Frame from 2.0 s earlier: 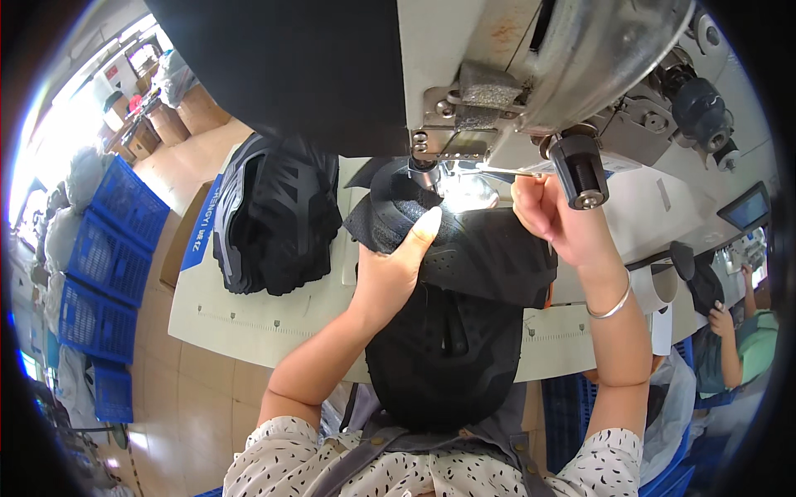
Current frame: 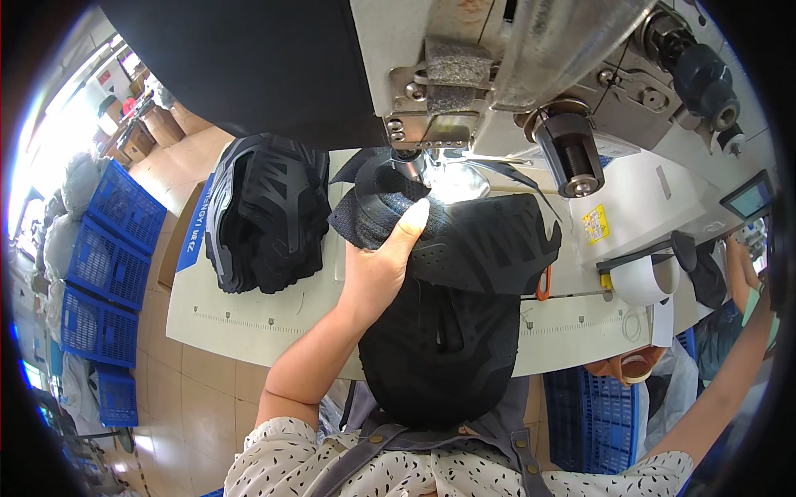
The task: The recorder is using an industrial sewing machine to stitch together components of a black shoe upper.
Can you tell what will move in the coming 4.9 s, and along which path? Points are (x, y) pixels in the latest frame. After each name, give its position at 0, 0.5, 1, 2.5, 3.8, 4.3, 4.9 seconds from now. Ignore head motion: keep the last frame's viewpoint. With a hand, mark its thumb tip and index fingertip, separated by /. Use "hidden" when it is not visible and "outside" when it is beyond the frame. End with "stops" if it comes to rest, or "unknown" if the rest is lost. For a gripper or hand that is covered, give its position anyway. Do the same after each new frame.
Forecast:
black shoe upper: (445, 231) (444, 229) (443, 228) (445, 230) (435, 242) (449, 244) (448, 248)
left hand: (425, 212)/(416, 181) (426, 204)/(421, 198) (428, 209)/(424, 189) (420, 197)/(423, 193) (448, 282)/(455, 284) (425, 280)/(438, 282) (375, 286)/(386, 291)

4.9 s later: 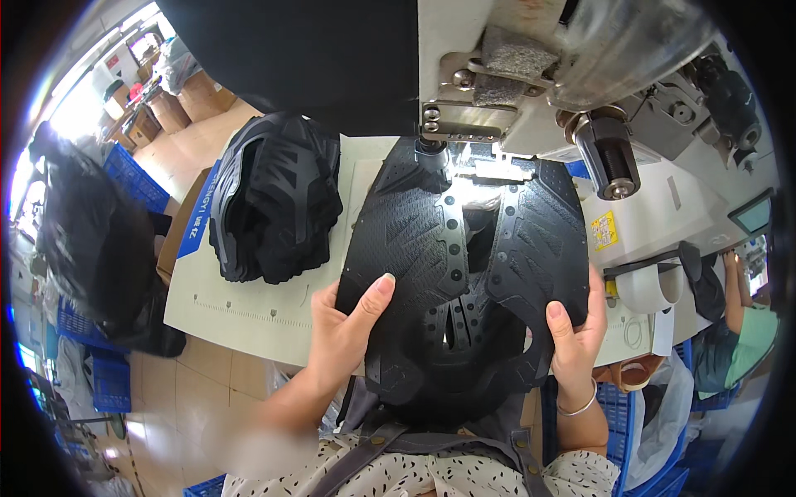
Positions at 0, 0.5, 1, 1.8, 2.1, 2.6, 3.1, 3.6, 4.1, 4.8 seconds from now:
black shoe upper: (463, 246) (464, 228) (463, 197) (273, 130) (277, 169) (281, 175) stops
black shoe upper: (453, 338) (453, 338) (453, 338) (453, 338) (453, 338) (453, 338) (453, 338) (454, 325) (449, 318) (438, 282)
left hand: (388, 282)/(398, 287) (383, 231)/(390, 238) (377, 180)/(377, 191) (225, 139)/(223, 123) (215, 175)/(201, 166) (419, 333)/(395, 255) (423, 333)/(396, 256) unknown
right hand: (551, 303)/(571, 254) (555, 270)/(569, 231) (554, 220)/(562, 185) (534, 211)/(525, 197) (505, 280)/(521, 246) (528, 242)/(523, 225) (515, 251)/(518, 237) (528, 251)/(533, 241) (525, 301)/(549, 249) (543, 254)/(537, 224)

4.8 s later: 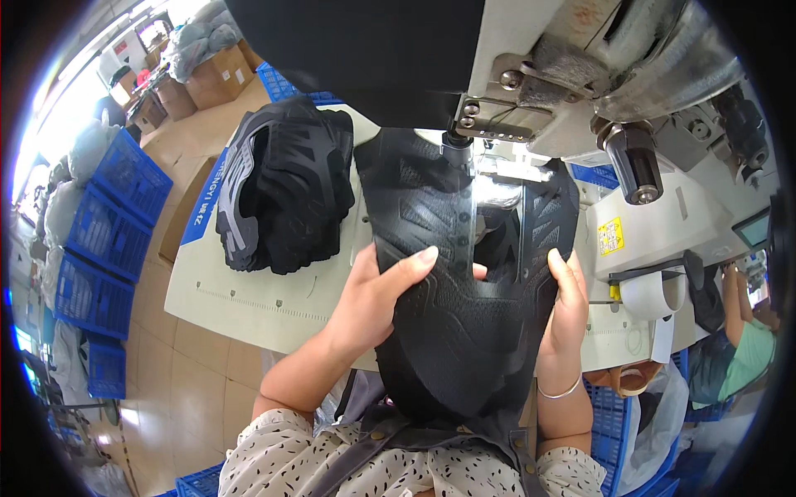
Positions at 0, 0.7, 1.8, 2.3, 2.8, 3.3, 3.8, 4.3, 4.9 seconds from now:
black shoe upper: (468, 276) (474, 259) (484, 221) (480, 220) (473, 230) (477, 231) (478, 225) (479, 226) (480, 234)
left hand: (435, 252)/(462, 241) (438, 249)/(451, 247) (433, 178)/(444, 173) (440, 249)/(446, 253) (472, 232)/(473, 241) (460, 214)/(463, 229) (461, 211)/(463, 221) (453, 200)/(456, 211) (457, 211)/(459, 232)
right hand: (555, 255)/(550, 226) (555, 279)/(561, 233) (542, 223)/(539, 209) (512, 258)/(503, 262) (473, 308)/(464, 316) (565, 217)/(561, 197) (568, 208)/(564, 186) (566, 217)/(566, 186) (563, 246)/(563, 212)

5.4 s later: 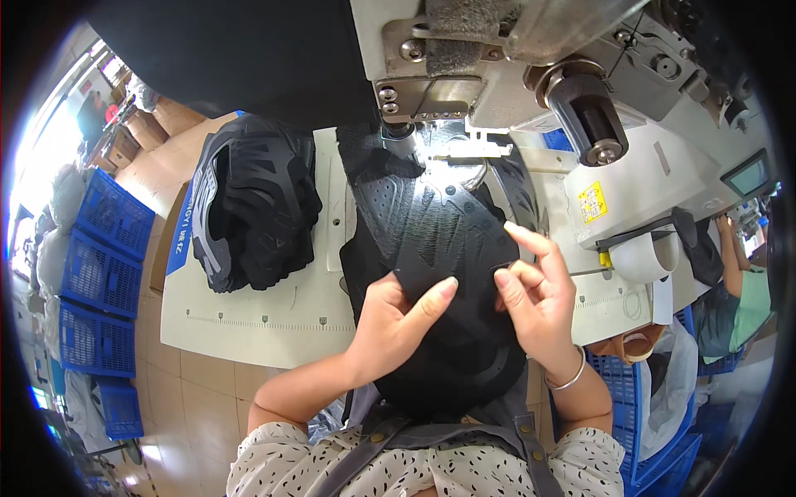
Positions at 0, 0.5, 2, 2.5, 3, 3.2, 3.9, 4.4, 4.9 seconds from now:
black shoe upper: (442, 230) (440, 239) (296, 167) (247, 182) (254, 179) stops
black shoe upper: (448, 373) (448, 373) (448, 373) (448, 373) (447, 307) (471, 308) (437, 284) (436, 254) (441, 241)
left hand: (448, 281)/(454, 280) (379, 275)/(398, 275) (290, 113)/(284, 90) (194, 210)/(185, 196) (406, 315)/(371, 251) (387, 323)/(371, 294) (397, 267)/(426, 237) (404, 241)/(441, 227) (415, 261)/(427, 278)
right hand: (502, 277)/(511, 230) (519, 275)/(520, 235) (502, 139)/(497, 128) (499, 247)/(507, 219) (500, 277)/(503, 243) (529, 272)/(516, 250) (526, 238)/(513, 213) (537, 252)/(536, 206) (529, 269)/(517, 248)

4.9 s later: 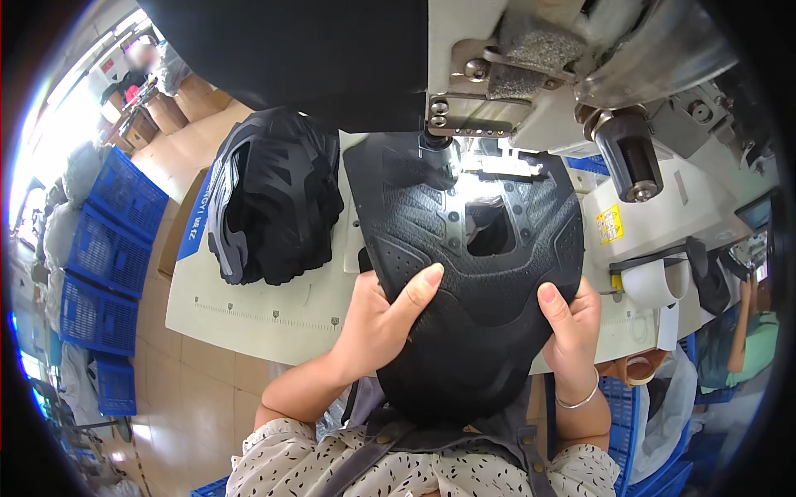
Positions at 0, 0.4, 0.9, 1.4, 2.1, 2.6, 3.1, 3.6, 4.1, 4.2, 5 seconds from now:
black shoe upper: (468, 255) (472, 226) (474, 220) (466, 224) (458, 232) (467, 229) (469, 227) (466, 227) (464, 228) (464, 228) (460, 241)
left hand: (439, 271)/(447, 289) (432, 211)/(444, 229) (419, 178)/(434, 176) (430, 255)/(440, 258) (455, 238)/(466, 252) (453, 230)/(457, 235) (453, 229)/(454, 228) (444, 221)/(448, 222) (438, 208)/(440, 220) (435, 205)/(440, 225) (409, 264)/(422, 263)
right hand: (547, 288)/(537, 266) (545, 231)/(535, 219) (511, 247)/(503, 248) (468, 273)/(464, 274) (560, 212)/(553, 187) (564, 199)/(559, 174) (561, 197)/(556, 172) (561, 204)/(558, 176) (559, 216)/(557, 184) (559, 218)/(557, 186) (549, 262)/(568, 221)

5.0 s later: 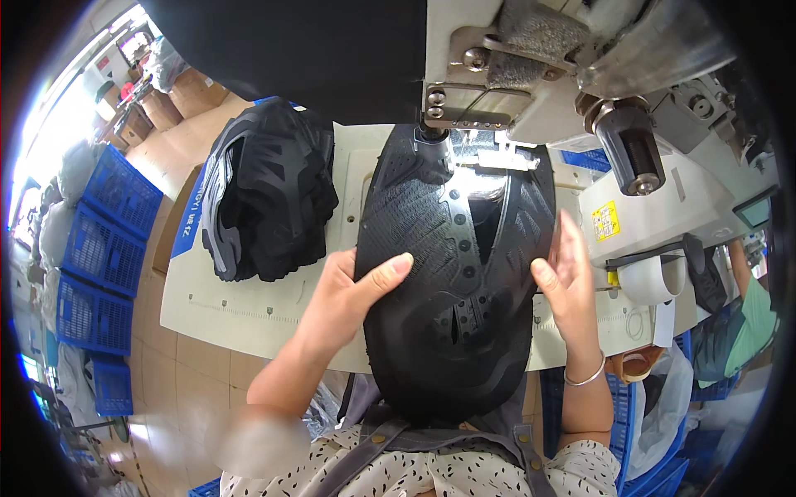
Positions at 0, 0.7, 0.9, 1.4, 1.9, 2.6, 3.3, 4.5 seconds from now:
black shoe upper: (455, 236) (458, 228) (457, 214) (462, 197) (252, 191) (176, 190) (193, 154) (258, 180)
black shoe upper: (453, 342) (453, 342) (453, 342) (453, 342) (453, 342) (453, 342) (453, 342) (461, 303)
left hand: (404, 259)/(417, 258) (388, 255)/(392, 257) (386, 227)/(390, 243) (346, 154)/(365, 162) (249, 200)/(242, 166) (187, 281)/(181, 234) (177, 212)/(176, 175) (423, 321)/(445, 283)
right hand: (545, 258)/(565, 216) (558, 265)/(559, 238) (558, 237)/(557, 212) (559, 205)/(558, 183) (553, 214)/(553, 186) (514, 287)/(529, 238) (518, 257)/(529, 217) (540, 301)/(518, 277)

